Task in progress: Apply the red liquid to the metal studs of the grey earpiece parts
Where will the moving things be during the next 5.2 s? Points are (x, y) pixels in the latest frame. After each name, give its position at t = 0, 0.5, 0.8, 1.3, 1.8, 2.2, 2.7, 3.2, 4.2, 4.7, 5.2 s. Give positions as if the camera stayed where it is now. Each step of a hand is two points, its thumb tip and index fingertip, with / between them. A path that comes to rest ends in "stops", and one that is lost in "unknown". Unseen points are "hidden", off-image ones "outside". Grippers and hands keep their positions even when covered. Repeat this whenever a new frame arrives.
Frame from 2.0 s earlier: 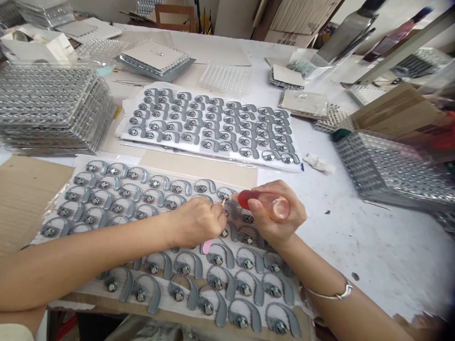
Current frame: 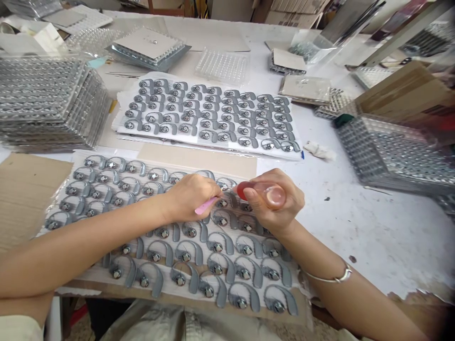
squeeze bottle of red liquid: (261, 194) (261, 195) (260, 196) (259, 196) (258, 197) (263, 198) (258, 196) (304, 175) (332, 194) (304, 196) (294, 198)
pink-handled pick tool: (210, 203) (209, 199) (207, 192) (205, 189) (204, 188) (204, 188) (204, 188) (204, 174) (238, 216) (241, 225) (242, 225)
left hand: (219, 197)/(220, 200) (217, 196)/(221, 200) (216, 192)/(219, 196) (215, 191)/(217, 196) (216, 191)/(219, 195) (214, 191)/(219, 194) (216, 191)/(220, 193) (218, 186)/(218, 185) (249, 208)/(249, 208) (252, 211)/(247, 212) (249, 213)/(243, 215)
right hand: (243, 187)/(253, 184) (242, 189)/(252, 187) (243, 190)/(252, 188) (242, 191)/(250, 186) (243, 193)/(250, 186) (247, 195)/(254, 186) (243, 192)/(250, 185) (320, 156)/(307, 169) (319, 186)/(316, 183) (286, 188)/(293, 187) (273, 190)/(284, 189)

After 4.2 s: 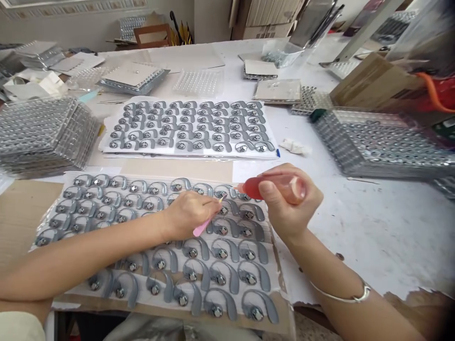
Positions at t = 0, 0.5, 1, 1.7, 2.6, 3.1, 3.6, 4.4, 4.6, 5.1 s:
squeeze bottle of red liquid: (274, 188) (255, 193) (247, 195) (247, 195) (251, 192) (256, 193) (253, 193) (254, 198) stops
pink-handled pick tool: (208, 218) (211, 227) (215, 228) (214, 227) (214, 226) (213, 226) (213, 226) (211, 221) (209, 217) (206, 204)
right hand: (260, 181)/(264, 179) (238, 187)/(248, 185) (230, 189)/(240, 188) (231, 188)/(240, 188) (235, 185)/(244, 186) (239, 186)/(249, 188) (236, 186)/(245, 187) (236, 190)/(245, 192) stops

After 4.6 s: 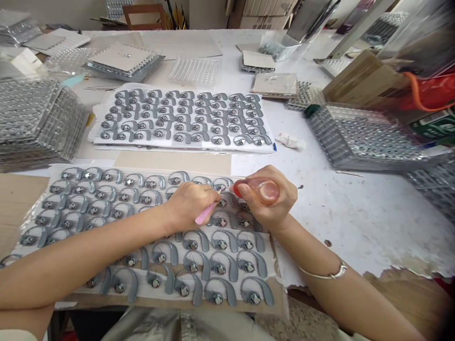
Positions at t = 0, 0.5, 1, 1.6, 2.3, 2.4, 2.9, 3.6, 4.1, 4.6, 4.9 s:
squeeze bottle of red liquid: (256, 190) (255, 191) (253, 192) (255, 193) (254, 192) (253, 192) (256, 192) (353, 166) (274, 195) (264, 191) (261, 190)
pink-handled pick tool: (209, 210) (206, 197) (201, 190) (199, 187) (200, 188) (200, 187) (200, 186) (202, 233) (204, 233) (207, 214) (208, 216)
left hand: (214, 201)/(219, 203) (216, 196)/(219, 198) (214, 191)/(216, 192) (214, 191)/(216, 192) (214, 191)/(217, 191) (214, 191)/(217, 191) (214, 190)/(217, 191) (214, 220)/(220, 218) (216, 216)/(220, 215) (214, 204)/(216, 203) (215, 205)/(216, 204)
right hand: (238, 183)/(246, 184) (238, 184)/(245, 187) (238, 186)/(243, 187) (239, 186)/(244, 188) (238, 187)/(245, 185) (237, 187)/(245, 185) (240, 185)/(247, 184) (355, 153)/(336, 162) (257, 187)/(265, 182) (248, 184)/(255, 181) (245, 183)/(252, 181)

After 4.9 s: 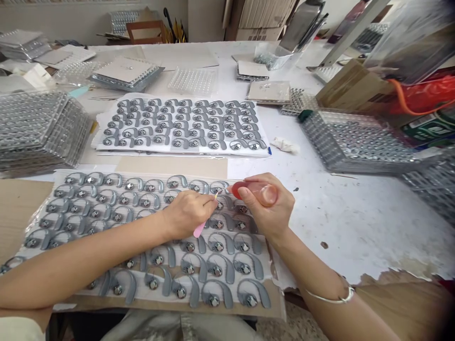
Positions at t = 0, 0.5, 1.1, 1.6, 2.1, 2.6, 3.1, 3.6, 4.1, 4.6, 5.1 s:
squeeze bottle of red liquid: (254, 192) (252, 192) (283, 179) (260, 206) (249, 206) (245, 206) (245, 206) (247, 206) (249, 206) (255, 208) (251, 206)
pink-handled pick tool: (205, 218) (204, 218) (198, 240) (207, 241) (211, 243) (208, 242) stops
left hand: (212, 208)/(212, 207) (212, 208)/(212, 207) (212, 224)/(214, 223) (216, 227)/(214, 227) (211, 230)/(213, 230) stops
right hand: (238, 185)/(246, 183) (236, 186)/(242, 183) (288, 168)/(279, 173) (248, 201)/(251, 194) (233, 200)/(241, 196) (230, 199)/(237, 197) (230, 199)/(238, 198) (230, 198)/(238, 199) (232, 197)/(241, 197) (239, 199)/(246, 199) (236, 197)/(242, 198)

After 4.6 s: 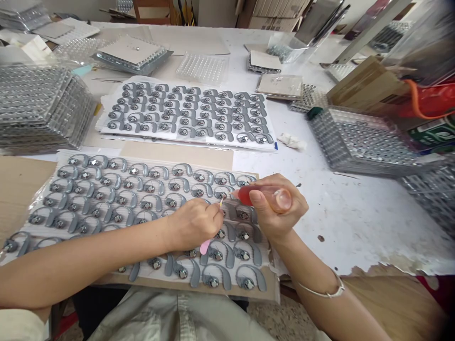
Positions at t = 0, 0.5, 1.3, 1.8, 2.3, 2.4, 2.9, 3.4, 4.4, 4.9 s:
squeeze bottle of red liquid: (264, 197) (259, 195) (260, 197) (259, 200) (258, 201) (258, 201) (256, 202) (260, 203) (253, 202) (264, 197)
pink-handled pick tool: (211, 228) (211, 228) (210, 228) (208, 224) (207, 221) (207, 221) (206, 210) (203, 205) (203, 201) (202, 201)
left hand: (216, 215)/(216, 216) (216, 214)/(217, 216) (215, 216)/(214, 217) (209, 214)/(213, 214) (209, 212)/(215, 214) (210, 211)/(216, 214) (217, 206)/(220, 209) (215, 204)/(218, 208) (214, 202)/(218, 205) (214, 202)/(218, 205)
right hand: (248, 188)/(254, 188) (244, 186)/(250, 187) (242, 189)/(251, 192) (241, 191)/(248, 194) (240, 193)/(249, 196) (241, 192)/(249, 195) (239, 195)/(246, 196) (244, 195)/(250, 196) (238, 194)/(245, 196) (253, 186)/(256, 189)

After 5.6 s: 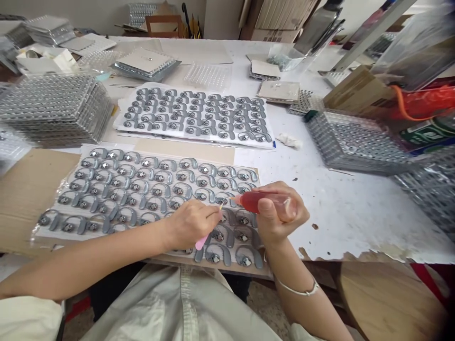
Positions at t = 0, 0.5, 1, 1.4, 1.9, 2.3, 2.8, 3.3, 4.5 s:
squeeze bottle of red liquid: (267, 204) (253, 203) (249, 201) (250, 202) (252, 201) (258, 203) (253, 201) (255, 202) (256, 207)
pink-handled pick tool: (209, 228) (213, 235) (212, 233) (212, 233) (212, 233) (212, 232) (212, 233) (210, 232) (205, 212)
right hand: (256, 197)/(259, 193) (240, 195)/(247, 193) (236, 194)/(243, 193) (237, 194)/(244, 192) (239, 193)/(246, 192) (245, 193)/(251, 194) (241, 193)/(247, 193) (243, 193)/(249, 195) (241, 198)/(249, 199)

